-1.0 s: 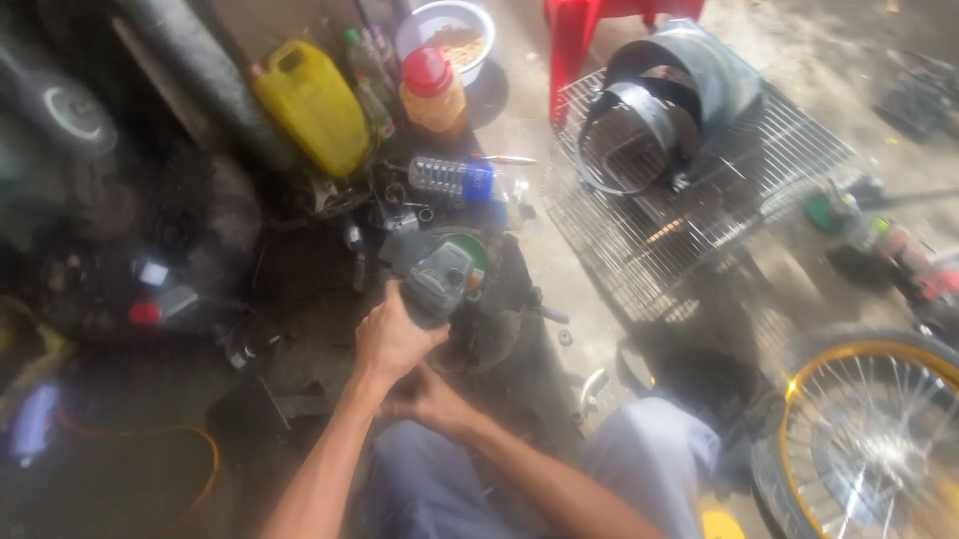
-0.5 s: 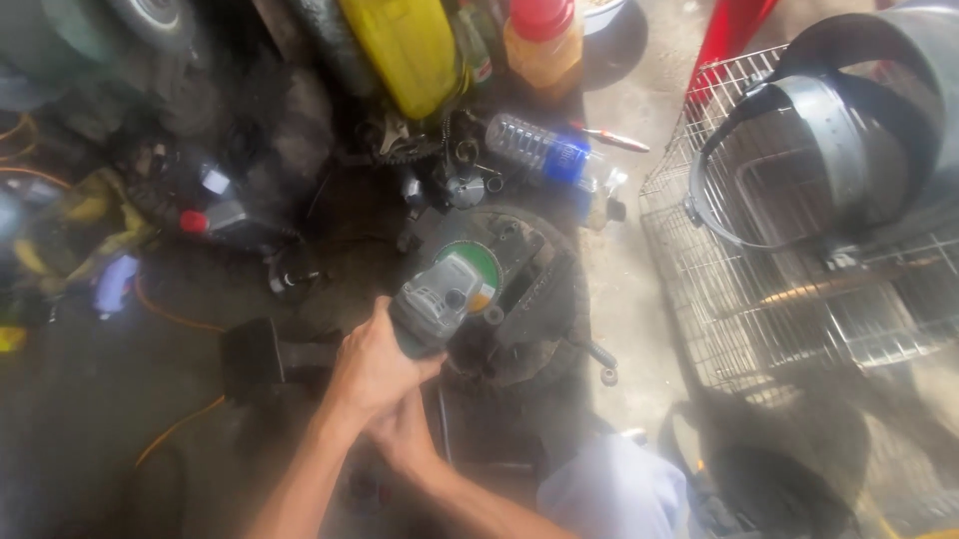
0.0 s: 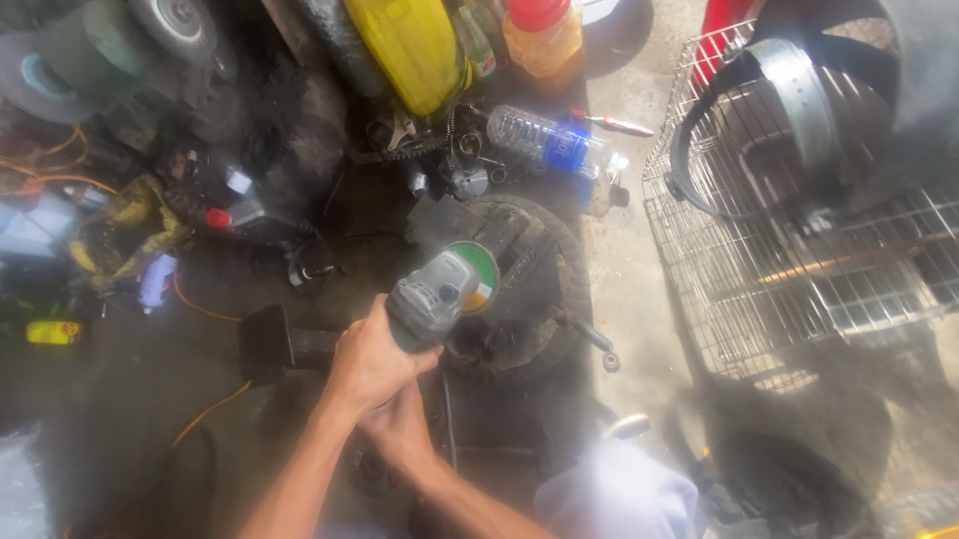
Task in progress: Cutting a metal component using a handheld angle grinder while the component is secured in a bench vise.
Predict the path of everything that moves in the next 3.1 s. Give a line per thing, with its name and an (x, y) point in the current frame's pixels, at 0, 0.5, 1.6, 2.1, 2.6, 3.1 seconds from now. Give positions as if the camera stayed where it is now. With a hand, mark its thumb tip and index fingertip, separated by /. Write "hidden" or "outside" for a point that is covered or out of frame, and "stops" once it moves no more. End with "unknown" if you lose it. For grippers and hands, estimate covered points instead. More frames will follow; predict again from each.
grey angle grinder: (432, 301) (401, 295) (439, 277) stops
left hand: (439, 355)/(402, 316) (418, 337)/(378, 316) (396, 319)/(401, 268) (397, 312)/(402, 269) (407, 308)/(404, 270) (409, 308)/(408, 270)
right hand: (314, 437)/(367, 354) (302, 422)/(375, 333) (396, 308)/(386, 318) (399, 296)/(396, 308) (395, 284)/(403, 298) (385, 277)/(408, 291)

